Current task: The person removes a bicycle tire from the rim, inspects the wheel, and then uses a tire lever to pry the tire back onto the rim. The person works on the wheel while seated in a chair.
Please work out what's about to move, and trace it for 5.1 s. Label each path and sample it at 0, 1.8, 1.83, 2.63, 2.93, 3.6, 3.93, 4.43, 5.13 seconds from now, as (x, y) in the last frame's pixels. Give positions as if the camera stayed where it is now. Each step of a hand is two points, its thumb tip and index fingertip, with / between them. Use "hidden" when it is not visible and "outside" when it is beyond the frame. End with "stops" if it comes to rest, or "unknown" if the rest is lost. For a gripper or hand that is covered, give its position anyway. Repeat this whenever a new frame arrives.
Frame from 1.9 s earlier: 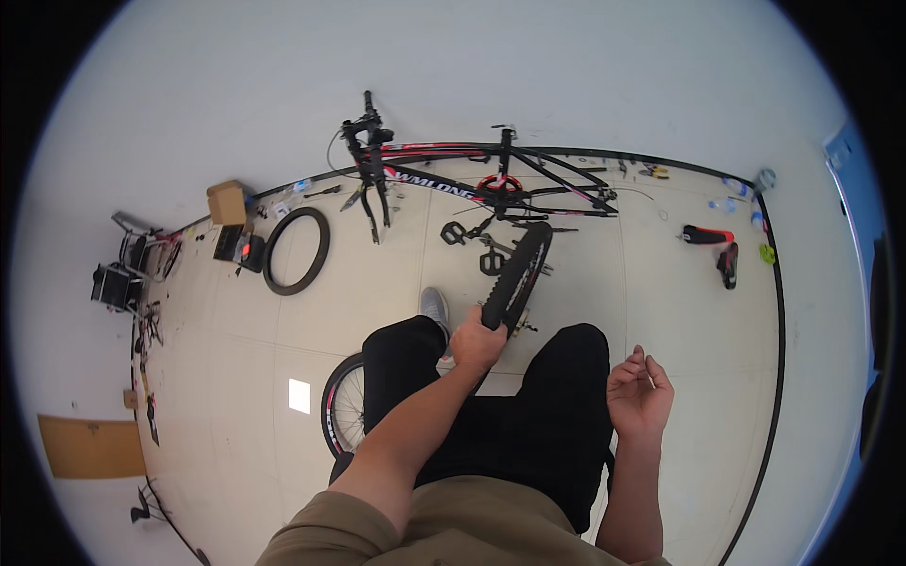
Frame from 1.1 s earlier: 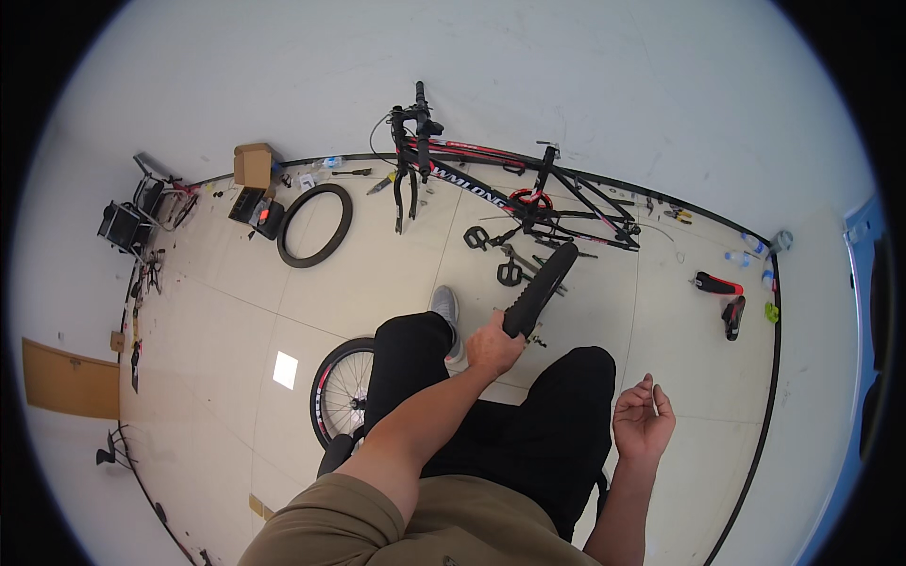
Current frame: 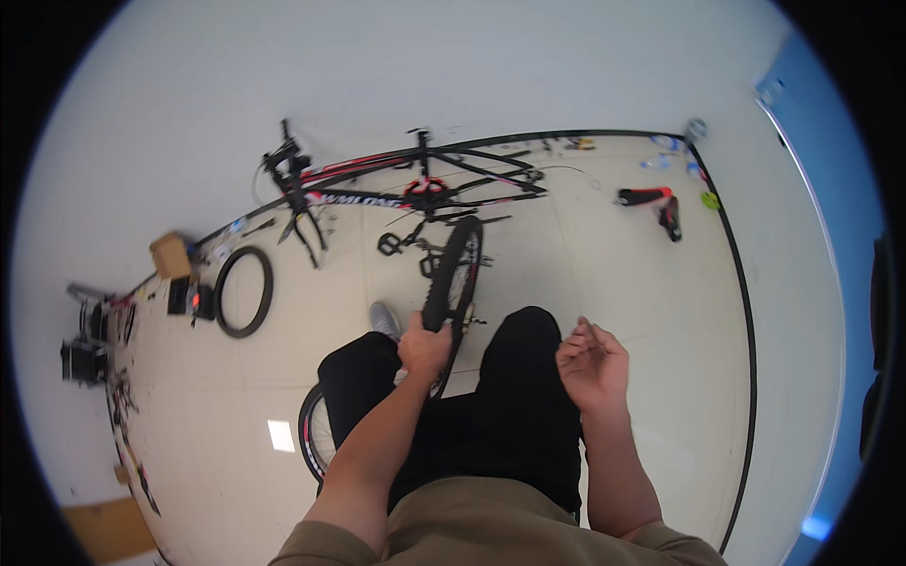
bicycle rear wheel with knobby black tire and sprockets: (453, 294) (438, 309) (436, 308) (432, 308) (412, 303) (397, 300) (403, 305) stops
left hand: (444, 323)/(427, 320) (422, 326)/(414, 329) (420, 327)/(412, 330) (407, 327)/(402, 330) (394, 324)/(389, 327) (381, 298)/(375, 303) (403, 314)/(398, 319) (405, 317)/(399, 324) (377, 308)/(392, 318)

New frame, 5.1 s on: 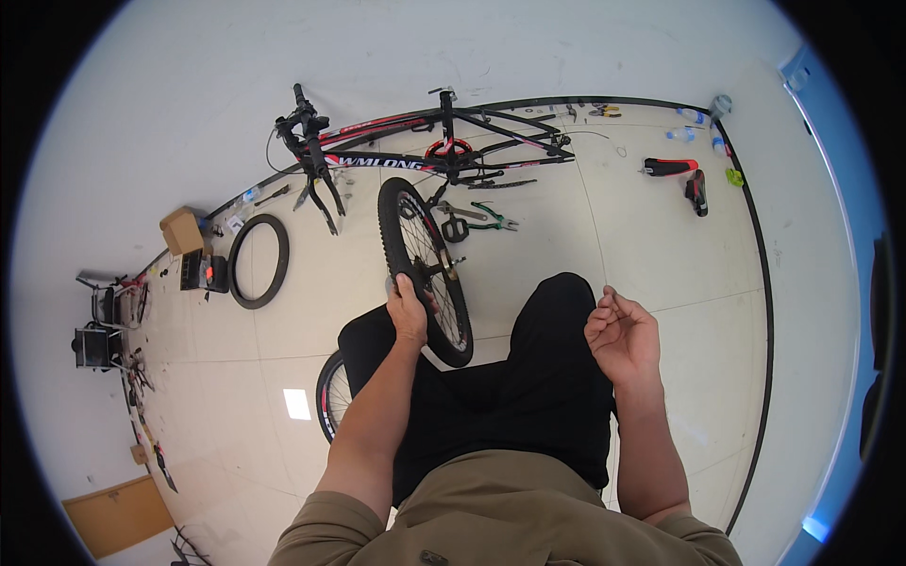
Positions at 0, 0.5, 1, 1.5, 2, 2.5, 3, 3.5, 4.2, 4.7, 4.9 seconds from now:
left hand: (400, 273)/(415, 283) (411, 271)/(423, 280) (420, 269)/(427, 279) (423, 274)/(432, 283) (409, 280)/(422, 287) (413, 279)/(408, 278) (427, 263)/(398, 260) (422, 270)/(399, 267) (413, 278)/(397, 273) (411, 281)/(398, 282) (411, 289)/(395, 288)
right hand: (618, 295)/(609, 288) (621, 293)/(612, 286) (587, 290)/(578, 285) (445, 235)/(441, 243) (409, 247)/(400, 252) (407, 249)/(403, 255) (408, 248)/(404, 254) (403, 255)/(405, 258) (393, 260)/(391, 267) (388, 263)/(386, 268) (385, 269)/(383, 272)

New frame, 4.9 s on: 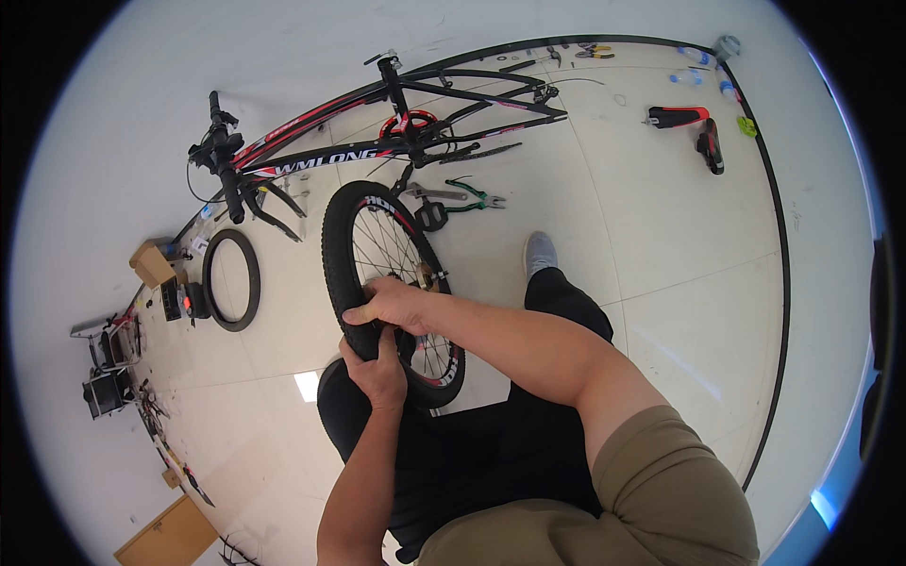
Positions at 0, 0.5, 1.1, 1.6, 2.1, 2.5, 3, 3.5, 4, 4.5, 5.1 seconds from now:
left hand: (384, 327)/(365, 325) (384, 335)/(364, 334) (388, 335)/(367, 333) (400, 333)/(377, 327) (406, 323)/(378, 320) stops
right hand: (346, 317)/(346, 313) (345, 328)/(346, 321) (345, 330)/(351, 324) (361, 326)/(363, 319) (370, 306)/(369, 305) (372, 303)/(369, 300) (372, 302)/(369, 301) (373, 301)/(370, 301) (374, 302)/(369, 301) (375, 300)/(369, 298) (368, 314)/(366, 308)

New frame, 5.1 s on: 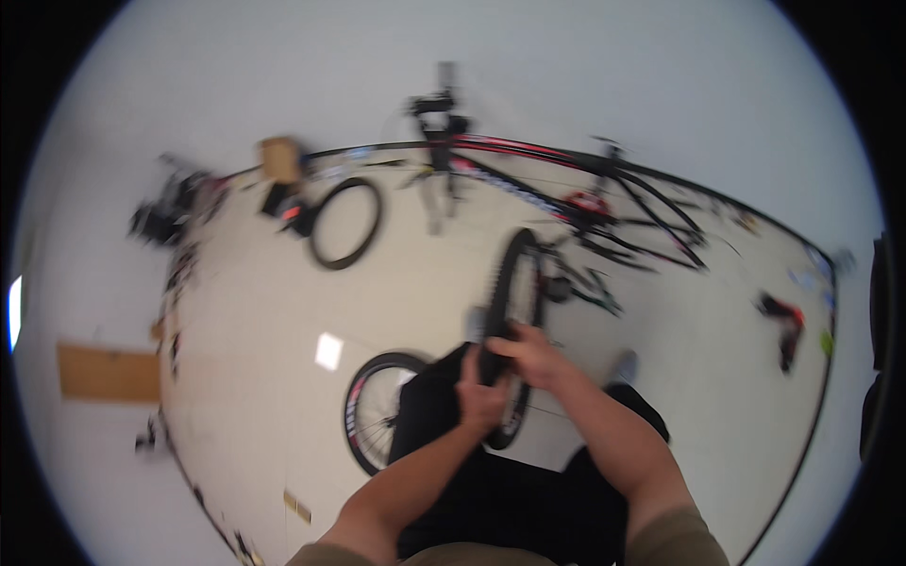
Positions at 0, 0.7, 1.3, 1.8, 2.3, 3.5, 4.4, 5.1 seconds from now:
left hand: (511, 367)/(486, 342) (496, 369)/(479, 351) (492, 368)/(474, 349) (496, 367)/(479, 352) (495, 367)/(479, 351) (495, 368)/(477, 353) (503, 370)/(479, 349) (509, 369)/(484, 347)
right hand: (493, 339)/(487, 333) (477, 341)/(470, 337) (475, 340)/(470, 334) (475, 340)/(471, 335) (472, 340)/(469, 331) (477, 342)/(470, 333) (484, 341)/(476, 333) (490, 341)/(483, 334)

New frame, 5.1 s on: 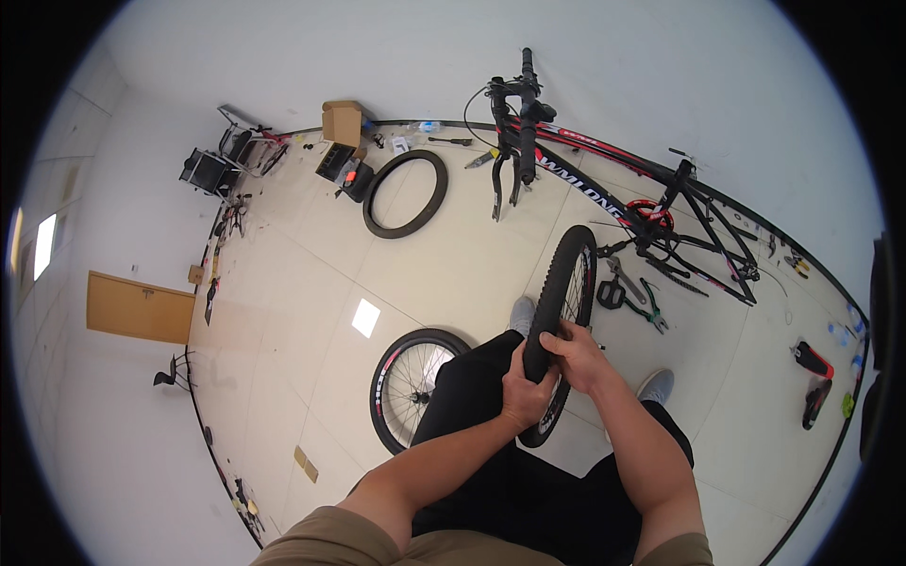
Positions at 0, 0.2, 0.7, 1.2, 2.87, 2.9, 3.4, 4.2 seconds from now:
left hand: (556, 365)/(535, 340) (559, 366)/(538, 340) (559, 365)/(540, 338) (574, 363)/(554, 334) (617, 396)/(600, 346) (617, 396)/(598, 345) (580, 381)/(564, 342) (562, 387)/(551, 348)
right hand: (543, 335)/(536, 327) (546, 333)/(539, 326) (548, 333)/(544, 326) (563, 328)/(559, 326) (596, 335)/(608, 333) (594, 335)/(606, 333) (555, 323)/(576, 317) (584, 412)/(582, 400)

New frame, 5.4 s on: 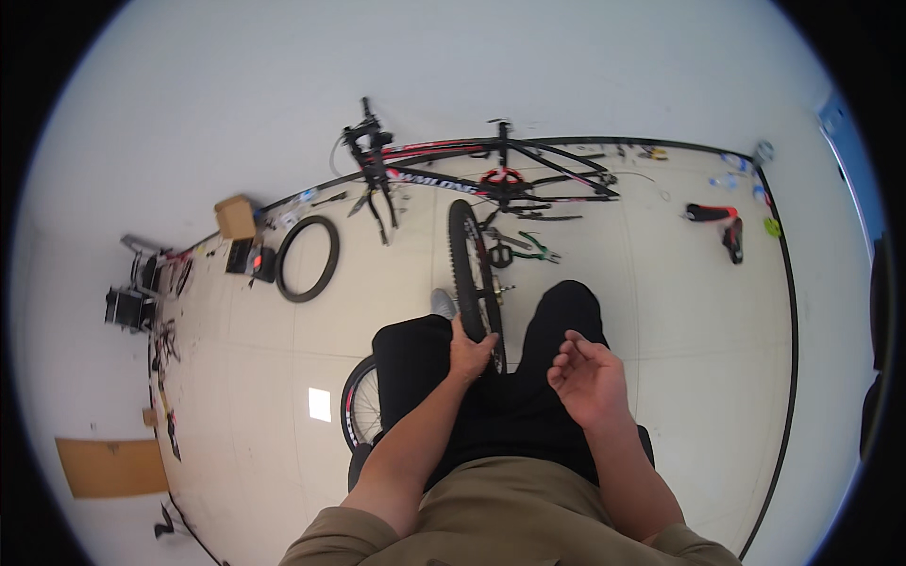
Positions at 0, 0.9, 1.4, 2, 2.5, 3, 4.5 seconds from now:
left hand: (494, 336)/(465, 311) (513, 337)/(491, 319) (493, 334)/(475, 327) (442, 330)/(456, 323) (461, 331)/(464, 325) (482, 339)/(465, 329) (526, 335)/(514, 327)
right hand: (583, 341)/(573, 334) (514, 318)/(511, 320) (467, 323)/(474, 311) (450, 335)/(462, 315) (453, 334)/(465, 316) (457, 335)/(469, 315) (505, 296)/(509, 293)

